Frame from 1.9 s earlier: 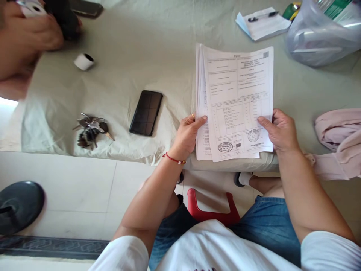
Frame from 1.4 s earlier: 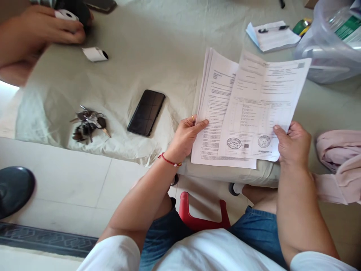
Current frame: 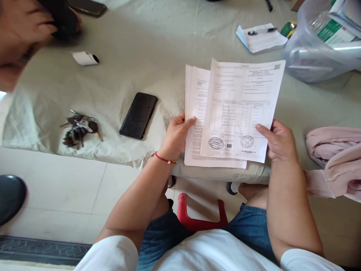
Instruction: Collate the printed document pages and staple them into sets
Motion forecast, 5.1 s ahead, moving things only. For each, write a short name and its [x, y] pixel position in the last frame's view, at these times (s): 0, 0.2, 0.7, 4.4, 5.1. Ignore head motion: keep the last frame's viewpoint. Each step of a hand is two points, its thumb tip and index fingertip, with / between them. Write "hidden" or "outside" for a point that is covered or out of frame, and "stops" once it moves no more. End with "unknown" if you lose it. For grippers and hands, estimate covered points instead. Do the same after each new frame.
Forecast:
stack of printed document pages: [231, 112] [237, 112] [225, 120] [256, 106] [257, 105]
left hand: [200, 116]/[196, 117] [200, 115]/[195, 116] [205, 117]/[197, 116] [193, 112]/[191, 120] [196, 112]/[192, 120]
right hand: [254, 124]/[259, 121] [261, 123]/[268, 120] [246, 131]/[249, 126] [291, 124]/[298, 119] [281, 121]/[289, 117]

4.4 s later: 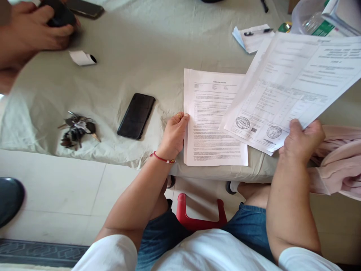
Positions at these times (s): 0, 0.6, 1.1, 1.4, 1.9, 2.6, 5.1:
stack of printed document pages: [254, 105] [255, 104] [231, 119] [229, 120] [229, 121] [228, 120] [245, 112]
left hand: [192, 112]/[190, 120] [194, 112]/[190, 120] [196, 109]/[191, 118] stops
right hand: [289, 122]/[295, 118] [279, 120]/[286, 116] [250, 128]/[253, 124] [247, 129]/[251, 125] [248, 129]/[250, 125] [247, 129]/[250, 125] [271, 122]/[274, 116]

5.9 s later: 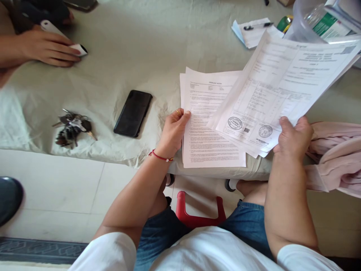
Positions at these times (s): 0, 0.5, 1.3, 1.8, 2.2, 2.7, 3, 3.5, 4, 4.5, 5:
stack of printed document pages: [251, 105] [251, 105] [249, 105] [248, 105] [247, 106] [247, 106] [242, 106] [233, 108] [230, 108] [227, 111] [224, 113]
left hand: [194, 109]/[187, 120] [196, 110]/[187, 120] [195, 107]/[188, 119] [194, 107]/[188, 119] [194, 106]/[188, 117] [194, 106]/[188, 116] [193, 107]/[187, 111] [193, 108]/[192, 116] [192, 106]/[184, 119] [188, 103]/[185, 118] [190, 107]/[188, 118]
right hand: [279, 119]/[285, 111] [276, 118]/[281, 111] [272, 118]/[278, 111] [272, 119]/[276, 113] [271, 118]/[275, 113] [271, 118]/[275, 113] [263, 117]/[267, 111] [252, 118]/[255, 110] [250, 118]/[251, 111] [247, 120]/[248, 114] [245, 120]/[246, 120]

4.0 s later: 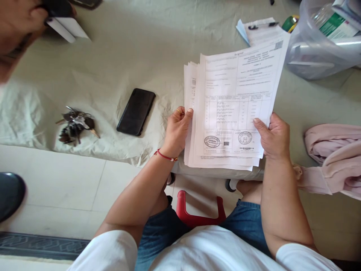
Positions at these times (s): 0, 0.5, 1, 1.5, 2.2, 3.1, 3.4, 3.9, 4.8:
stack of printed document pages: [232, 108] [229, 111] [226, 113] [233, 113] [230, 113] [220, 116] [218, 118] [240, 91] [267, 69]
left hand: [194, 105]/[186, 119] [191, 103]/[187, 117] [192, 107]/[190, 117] [192, 106]/[189, 117] [197, 108]/[192, 115] [198, 106]/[193, 114] [198, 108]/[193, 114] [202, 100]/[205, 99] [216, 135]/[216, 121]
right hand: [253, 118]/[254, 112] [249, 120]/[251, 115] [247, 120]/[249, 120] [258, 119]/[262, 118] [254, 119]/[257, 123] [244, 124]/[247, 131] [239, 127]/[244, 126] [245, 125]/[249, 114] [251, 138]/[263, 112]

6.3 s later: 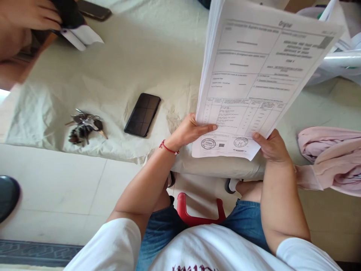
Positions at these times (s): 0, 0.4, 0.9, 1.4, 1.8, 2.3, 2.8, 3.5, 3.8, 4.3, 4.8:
stack of printed document pages: [251, 87] [230, 115] [227, 156] [228, 158] [225, 163] [226, 160] [226, 159] [229, 152] [226, 146] stops
left hand: [221, 128]/[220, 122] [208, 106]/[207, 111] [226, 125]/[216, 136] [228, 126]/[217, 132] [223, 124]/[217, 131] [219, 123]/[216, 130] [213, 122]/[211, 130] [212, 116]/[206, 127] [205, 111]/[200, 123] [202, 109]/[198, 121] [203, 109]/[198, 120]
right hand: [249, 133]/[246, 123] [241, 136]/[238, 130] [262, 119]/[262, 112] [237, 114]/[230, 106] [230, 118]/[222, 117] [230, 117]/[224, 119] [242, 123]/[239, 128] [257, 119]/[255, 119] [253, 120]/[256, 123] [250, 121]/[253, 122] [248, 121]/[251, 122]

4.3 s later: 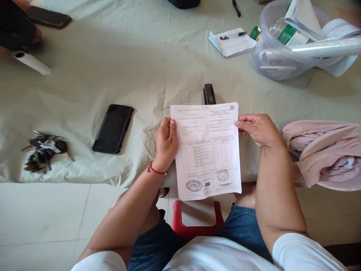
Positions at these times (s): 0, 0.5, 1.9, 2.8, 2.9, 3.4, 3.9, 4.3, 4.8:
stack of printed document pages: [206, 151] [206, 150] [210, 163] [211, 170] [211, 171] [209, 168] [209, 164] [211, 158] [211, 160]
left hand: [176, 117]/[175, 129] [176, 117]/[175, 129] [198, 126]/[191, 138] [202, 133]/[199, 142] [202, 134]/[199, 143] [197, 133]/[195, 142] [195, 133]/[195, 143] [195, 133]/[198, 144] [202, 137]/[196, 147]
right hand: [230, 123]/[235, 123] [228, 123]/[233, 124] [223, 116]/[213, 106] [208, 118]/[207, 127] [208, 118]/[208, 126] [207, 117]/[210, 126] [216, 117]/[217, 125] [224, 109]/[224, 116] [225, 112]/[223, 118]

